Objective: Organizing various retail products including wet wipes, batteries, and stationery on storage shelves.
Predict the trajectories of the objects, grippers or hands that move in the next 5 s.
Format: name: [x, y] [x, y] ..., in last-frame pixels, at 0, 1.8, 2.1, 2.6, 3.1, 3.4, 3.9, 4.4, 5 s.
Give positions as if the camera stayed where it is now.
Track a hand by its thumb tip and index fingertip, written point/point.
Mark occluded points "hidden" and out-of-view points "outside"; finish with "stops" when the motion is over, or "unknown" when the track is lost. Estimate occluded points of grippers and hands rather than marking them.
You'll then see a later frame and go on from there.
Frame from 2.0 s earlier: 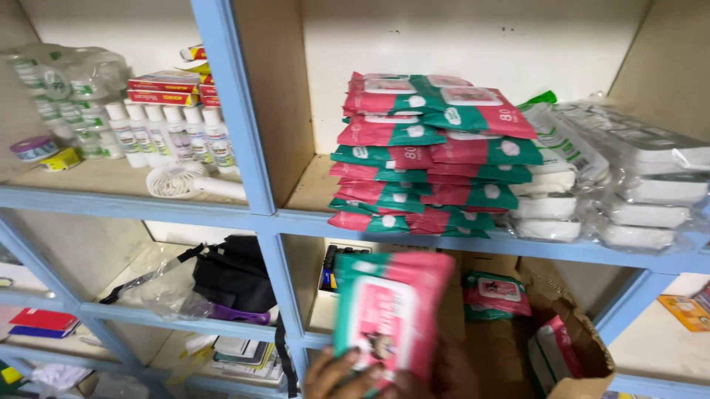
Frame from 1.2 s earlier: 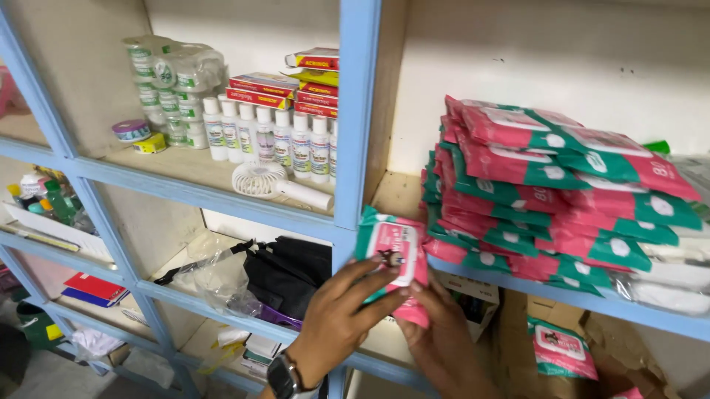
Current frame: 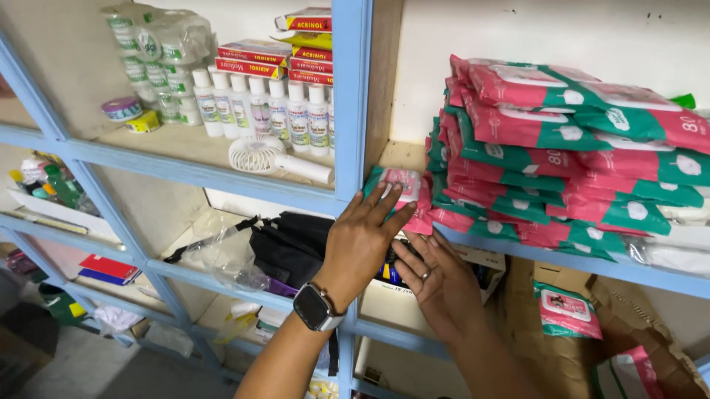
pink and green wet wipes pack: [627, 375] [600, 358] [580, 357] [600, 375] [443, 321] [368, 232] [382, 200] [383, 171] [386, 162]
left hand: [393, 232]/[409, 206] [614, 344]/[606, 310] [591, 326]/[586, 301] [562, 391]/[573, 328] [386, 352]/[384, 321] [359, 285]/[380, 258] [379, 241]/[404, 225] [380, 203]/[400, 172] [413, 179]/[405, 177]

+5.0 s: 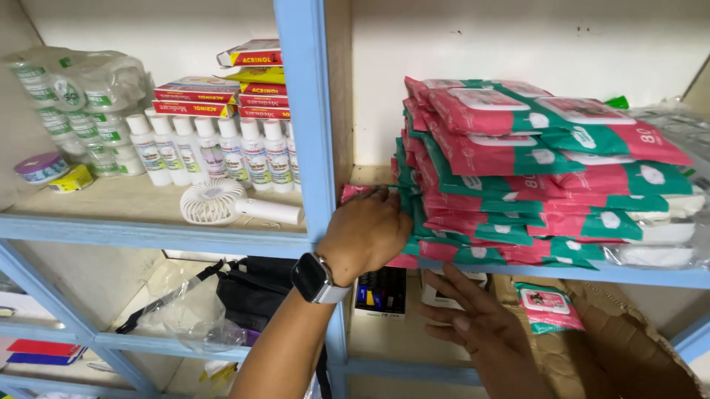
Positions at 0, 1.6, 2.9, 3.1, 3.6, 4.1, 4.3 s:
pink and green wet wipes pack: [372, 205] [381, 240] stops
pink and green wet wipes pack: [548, 306] [557, 299] [413, 327] [377, 278] [385, 209] [386, 200] [384, 199]
left hand: [401, 218]/[390, 215] [638, 368]/[631, 364] outside [384, 334]/[394, 329] [358, 238]/[393, 208] stops
right hand: [458, 318]/[448, 270] outside/[559, 374] outside/[444, 368] [443, 309]/[398, 283] [392, 283]/[398, 248] [394, 285]/[400, 244] [397, 297]/[404, 249]

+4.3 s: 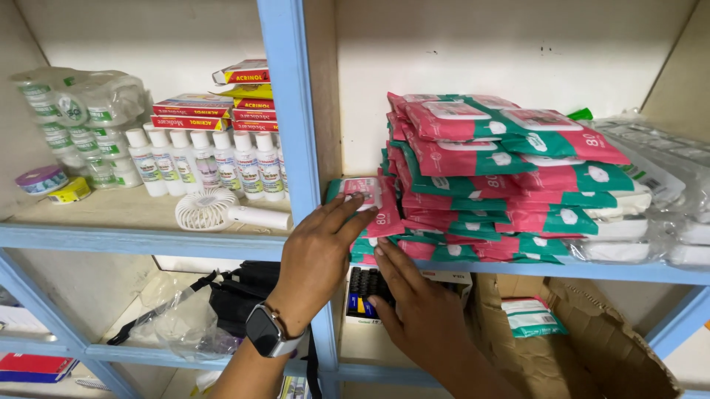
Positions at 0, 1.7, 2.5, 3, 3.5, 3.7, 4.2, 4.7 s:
pink and green wet wipes pack: [364, 206] [374, 220] stops
pink and green wet wipes pack: [532, 317] [553, 310] [588, 351] [580, 392] [413, 359] [370, 304] [375, 205] [392, 200]
left hand: [342, 243]/[372, 210] [577, 322]/[571, 320] [601, 311]/[602, 308] [510, 393]/[525, 377] outside [368, 344]/[374, 336] [361, 223]/[378, 198] [407, 181]/[395, 191]
right hand: [375, 298]/[381, 252] outside outside [624, 396]/[597, 368] unknown

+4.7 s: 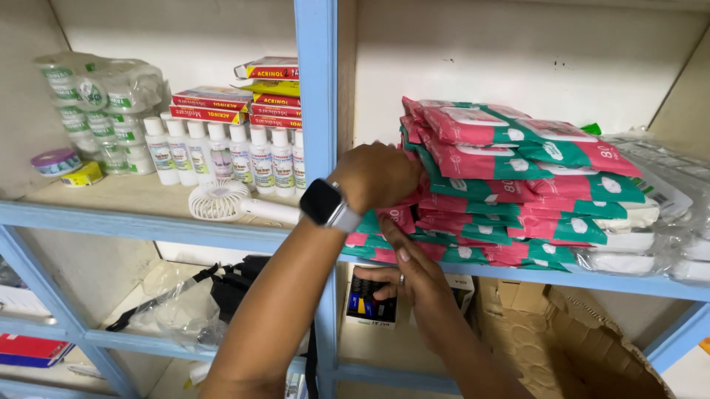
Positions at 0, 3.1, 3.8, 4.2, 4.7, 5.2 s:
pink and green wet wipes pack: [394, 194] [422, 224] stops
white display box of colorful lighters: [457, 294] [457, 294] [459, 326] [540, 335] [624, 341] [645, 343]
left hand: [409, 175]/[398, 186] [440, 348]/[433, 324] [427, 341]/[426, 312] [489, 372]/[487, 324] [553, 381]/[542, 332] [557, 356]/[552, 316]
right hand: [404, 249]/[388, 224] outside [474, 327]/[476, 318] [535, 347]/[541, 335] [586, 361]/[610, 357] [591, 361]/[607, 358]

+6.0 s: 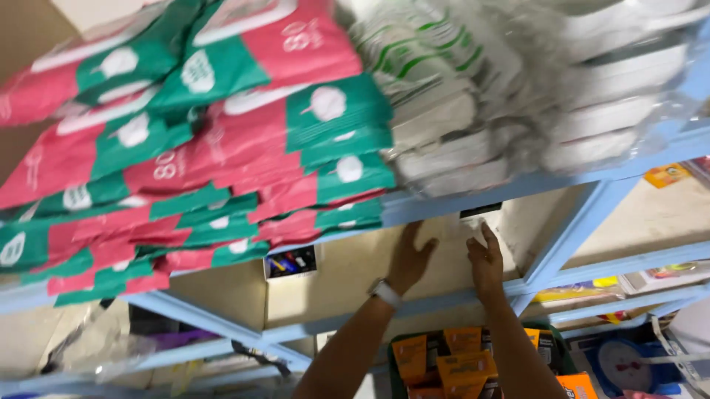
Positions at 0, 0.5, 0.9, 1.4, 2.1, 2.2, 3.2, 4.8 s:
tray of black-topped lighters: [291, 262] [284, 253] [346, 254] [389, 256] [386, 247] [390, 246] [420, 263] [420, 263]
bundle of pink and gray cloth: outside outside outside outside outside outside outside [571, 226]
left hand: [429, 239]/[415, 215] [309, 273]/[313, 264] [372, 290]/[378, 275] [361, 278]/[356, 269] [358, 267]/[359, 273] [365, 265]/[367, 268] [385, 296]/[373, 276] unknown
right hand: [470, 243]/[479, 226] [372, 273]/[371, 262] [396, 272]/[395, 263] [418, 272]/[421, 263] [417, 260]/[417, 255] [421, 259]/[419, 258] outside outside

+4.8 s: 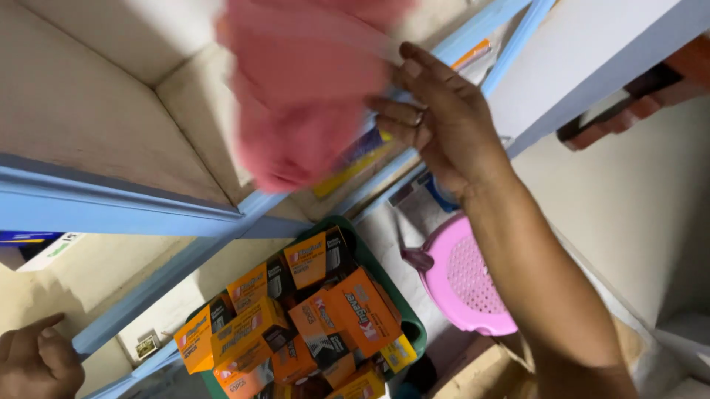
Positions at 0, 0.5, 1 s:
bundle of pink and gray cloth: [311, 89] [211, 99] [211, 99]
pink plastic stool: [483, 277] [497, 275] [485, 241]
right hand: [427, 78]/[416, 54] [523, 304]/[526, 301] [582, 281]/[558, 253]

